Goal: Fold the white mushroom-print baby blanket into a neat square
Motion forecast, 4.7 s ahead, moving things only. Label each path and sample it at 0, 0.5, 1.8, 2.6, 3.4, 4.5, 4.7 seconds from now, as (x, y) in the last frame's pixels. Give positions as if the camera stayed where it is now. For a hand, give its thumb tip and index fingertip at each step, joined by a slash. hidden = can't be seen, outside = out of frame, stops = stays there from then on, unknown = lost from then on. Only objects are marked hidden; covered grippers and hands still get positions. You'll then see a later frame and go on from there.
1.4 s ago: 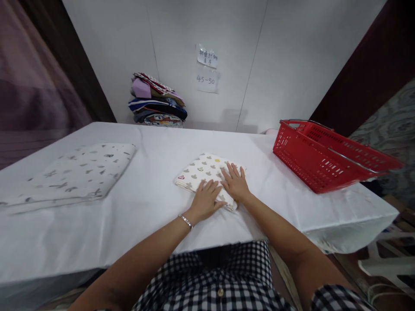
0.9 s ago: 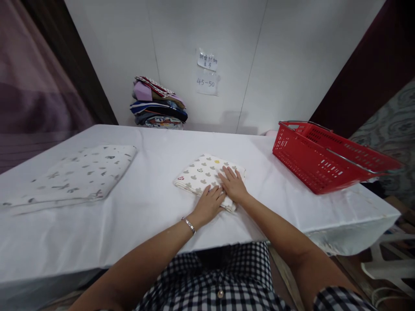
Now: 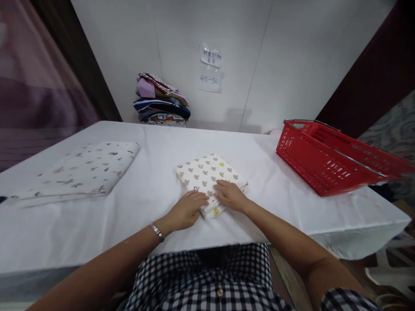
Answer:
left hand: (197, 208)/(210, 204) (216, 216)/(218, 199) (196, 181)/(190, 174) (196, 186)/(189, 179) (189, 185)/(189, 179) (194, 185)/(191, 180) (194, 184)/(191, 179)
right hand: (215, 194)/(212, 188) (227, 185)/(226, 177) (231, 197)/(232, 186) (200, 194)/(198, 182) (197, 201)/(193, 194) (217, 198)/(211, 194) (240, 182)/(238, 177)

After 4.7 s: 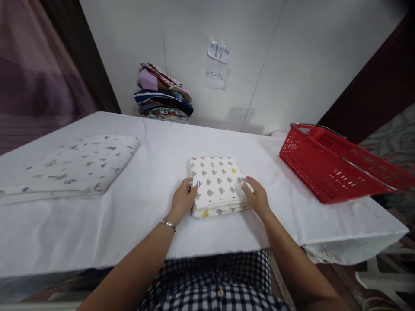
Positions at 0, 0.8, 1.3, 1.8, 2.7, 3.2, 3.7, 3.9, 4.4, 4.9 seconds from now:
left hand: (197, 186)/(193, 180) (194, 185)/(190, 179) (201, 180)/(194, 168) (208, 192)/(207, 181) (206, 193)/(207, 182) (209, 212)/(208, 194) (197, 201)/(200, 186) (195, 201)/(199, 189) (195, 201)/(200, 194) (199, 197)/(203, 194)
right hand: (244, 186)/(243, 180) (243, 198)/(242, 189) (233, 193)/(234, 181) (210, 188)/(209, 177) (219, 209)/(215, 196) (234, 219)/(229, 201) (229, 221)/(225, 203) (226, 219)/(223, 202) (224, 220)/(218, 205) (224, 208)/(219, 201)

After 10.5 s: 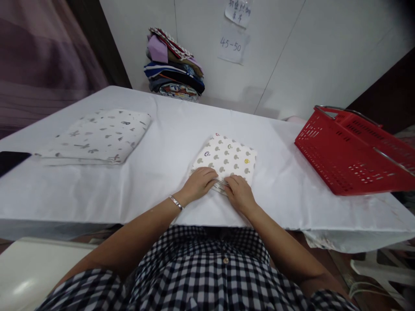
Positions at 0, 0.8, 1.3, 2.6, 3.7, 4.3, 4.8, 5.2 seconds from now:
right hand: (225, 186)/(223, 182) (227, 181)/(225, 184) (225, 186)/(224, 184) (228, 183)/(225, 183) (229, 187)/(223, 181) (229, 186)/(223, 182) (227, 185)/(225, 183) (233, 186)/(225, 180)

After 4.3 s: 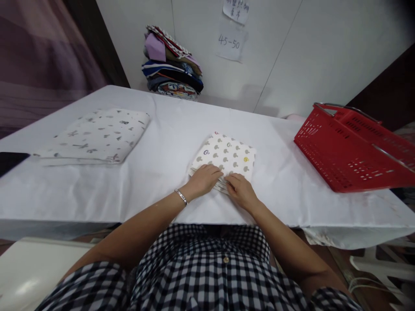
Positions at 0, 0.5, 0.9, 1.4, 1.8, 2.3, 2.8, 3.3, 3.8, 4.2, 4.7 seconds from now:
left hand: (218, 178)/(223, 176) (220, 179)/(221, 178) (220, 178)/(221, 177) (221, 178)/(220, 177) (220, 180)/(221, 177) (216, 178)/(219, 177) (213, 178)/(215, 178) (215, 178)/(215, 178) (213, 178)/(214, 179) (204, 175)/(205, 174) (201, 169)/(198, 173)
right hand: (228, 184)/(223, 180) (226, 183)/(225, 181) (232, 184)/(225, 179) (231, 183)/(225, 179) (239, 188)/(232, 184) (237, 188)/(231, 183) (237, 188)/(230, 183) (234, 187)/(229, 185) (224, 187)/(218, 179) stops

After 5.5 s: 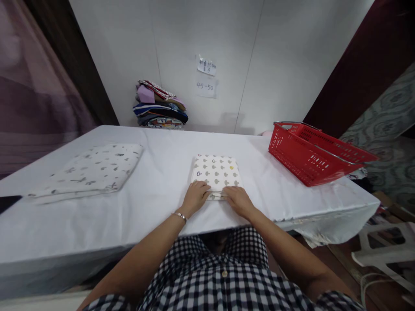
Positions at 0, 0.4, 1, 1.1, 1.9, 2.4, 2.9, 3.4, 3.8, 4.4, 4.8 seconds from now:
left hand: (211, 192)/(212, 190) (210, 193)/(212, 190) (209, 191)/(211, 190) (209, 192)/(212, 190) (199, 184)/(200, 186) (193, 184)/(192, 185) (196, 175)/(192, 176) (197, 169)/(193, 175) (194, 168)/(193, 172) (213, 192)/(215, 181) (213, 198)/(218, 188)
right hand: (226, 197)/(222, 191) (221, 192)/(218, 190) (220, 192)/(216, 190) (220, 193)/(216, 189) (221, 195)/(215, 190) (219, 195)/(215, 191) (219, 195)/(215, 191) (220, 196)/(215, 191) (221, 197)/(215, 191) (224, 200)/(217, 192) (241, 181)/(241, 175)

